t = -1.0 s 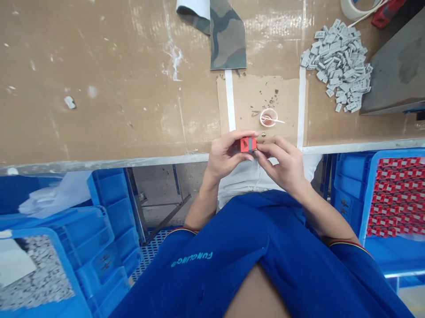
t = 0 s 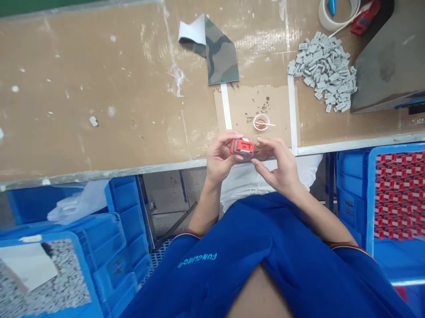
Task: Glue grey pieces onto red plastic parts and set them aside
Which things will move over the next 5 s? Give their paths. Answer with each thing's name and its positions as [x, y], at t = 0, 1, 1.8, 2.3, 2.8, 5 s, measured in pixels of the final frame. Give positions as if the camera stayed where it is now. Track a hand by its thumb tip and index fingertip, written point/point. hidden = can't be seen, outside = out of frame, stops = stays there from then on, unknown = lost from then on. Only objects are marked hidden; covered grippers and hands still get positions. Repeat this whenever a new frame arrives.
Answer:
red plastic toy viewer: [242, 147] [266, 154] [260, 153] [256, 156] [296, 167] hidden
left hand: [245, 162]/[242, 140] [258, 165]/[259, 155] [253, 162]/[253, 158] [251, 164]/[248, 160] [283, 175]/[294, 171] [247, 141]/[241, 139]
right hand: [253, 159]/[252, 145] [261, 167]/[260, 145] [256, 167]/[251, 144] [256, 166]/[247, 149] [281, 177]/[284, 147] unknown

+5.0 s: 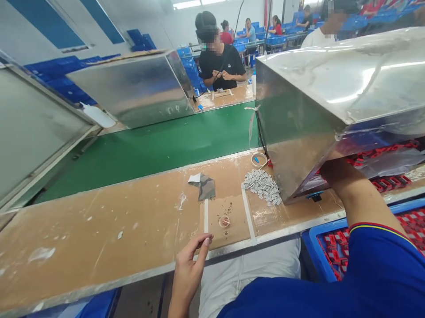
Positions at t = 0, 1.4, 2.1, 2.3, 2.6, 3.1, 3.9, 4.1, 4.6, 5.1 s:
red plastic toy viewer: hidden [242, 179] [201, 229] [206, 247] [214, 251] [219, 241] stops
red plastic toy viewer: hidden [246, 187] [227, 186] stops
thin white glue stick: [226, 223] [226, 223] [226, 223] [226, 223] [226, 223] [228, 220] [223, 232] [221, 234] [224, 231] [227, 222]
left hand: [208, 241]/[210, 239] [191, 252]/[200, 250] [196, 255]/[189, 235] [210, 262]/[205, 234] [215, 261]/[210, 243] [221, 247]/[223, 233] [221, 244]/[222, 234] [222, 245]/[223, 234] [220, 244]/[222, 234] [219, 246]/[219, 232]

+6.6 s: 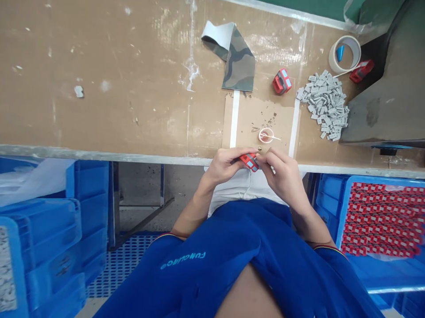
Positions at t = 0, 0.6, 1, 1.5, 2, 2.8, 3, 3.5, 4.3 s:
small grey plastic piece: [258, 157] [257, 161] [259, 161] [257, 158] [260, 164] [253, 164] [253, 165] [252, 166] hidden
left hand: [250, 163]/[258, 151] [253, 164]/[260, 152] [251, 164]/[260, 151] [251, 163]/[258, 152] [254, 170]/[260, 151] [252, 168]/[257, 151] [252, 170]/[258, 152] [251, 171]/[257, 154] [249, 172]/[255, 156]
right hand: [258, 160]/[260, 170] [260, 160]/[259, 164] [260, 161]/[259, 164] [260, 162]/[255, 166] [260, 164]/[256, 163] [255, 163]/[252, 164] [257, 166]/[254, 167] [255, 166]/[253, 170] [255, 170]/[251, 171]

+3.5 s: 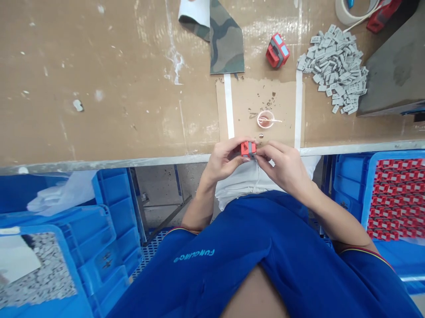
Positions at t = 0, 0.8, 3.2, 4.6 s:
red plastic toy viewer: [277, 51] [277, 51] [248, 62] [240, 137]
left hand: [253, 160]/[257, 141] [251, 162]/[255, 143] [262, 80]/[249, 66] [250, 147]/[245, 129]
right hand: [257, 154]/[256, 160] [256, 158]/[252, 161] outside [289, 123]/[292, 126]

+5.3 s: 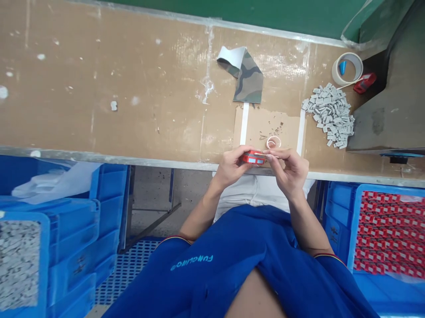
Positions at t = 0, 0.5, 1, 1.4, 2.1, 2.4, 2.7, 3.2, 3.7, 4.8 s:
red plastic toy viewer: [254, 158] [252, 157] [251, 158] [252, 159] [253, 168] [253, 168] [253, 166] [254, 171] [253, 160] [252, 161]
thin white glue stick: [264, 155] [279, 145] [276, 147] stops
small grey plastic piece: hidden hidden hidden [309, 135] [263, 163] [261, 165] [261, 167] [262, 171] [257, 166] [255, 167]
left hand: [257, 163]/[258, 152] [258, 165]/[256, 153] [257, 165]/[256, 153] [256, 167]/[257, 153] [256, 173]/[261, 156] [256, 174]/[261, 156] [256, 171]/[262, 157] [256, 175]/[262, 161] [257, 171]/[260, 155] [255, 173]/[258, 159]
right hand: [267, 158]/[268, 158] [279, 147]/[277, 147] [320, 128]/[315, 126] [314, 135]/[307, 136] [265, 164]/[260, 160] [263, 166]/[261, 168] [262, 164]/[261, 173] [263, 171]/[258, 171] [261, 166]/[256, 166] [259, 169]/[256, 173]

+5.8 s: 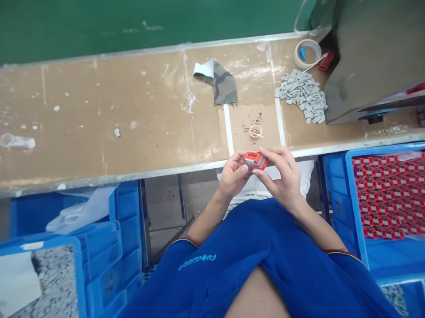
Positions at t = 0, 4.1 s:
left hand: [248, 167]/[251, 157] [219, 121]/[223, 125]

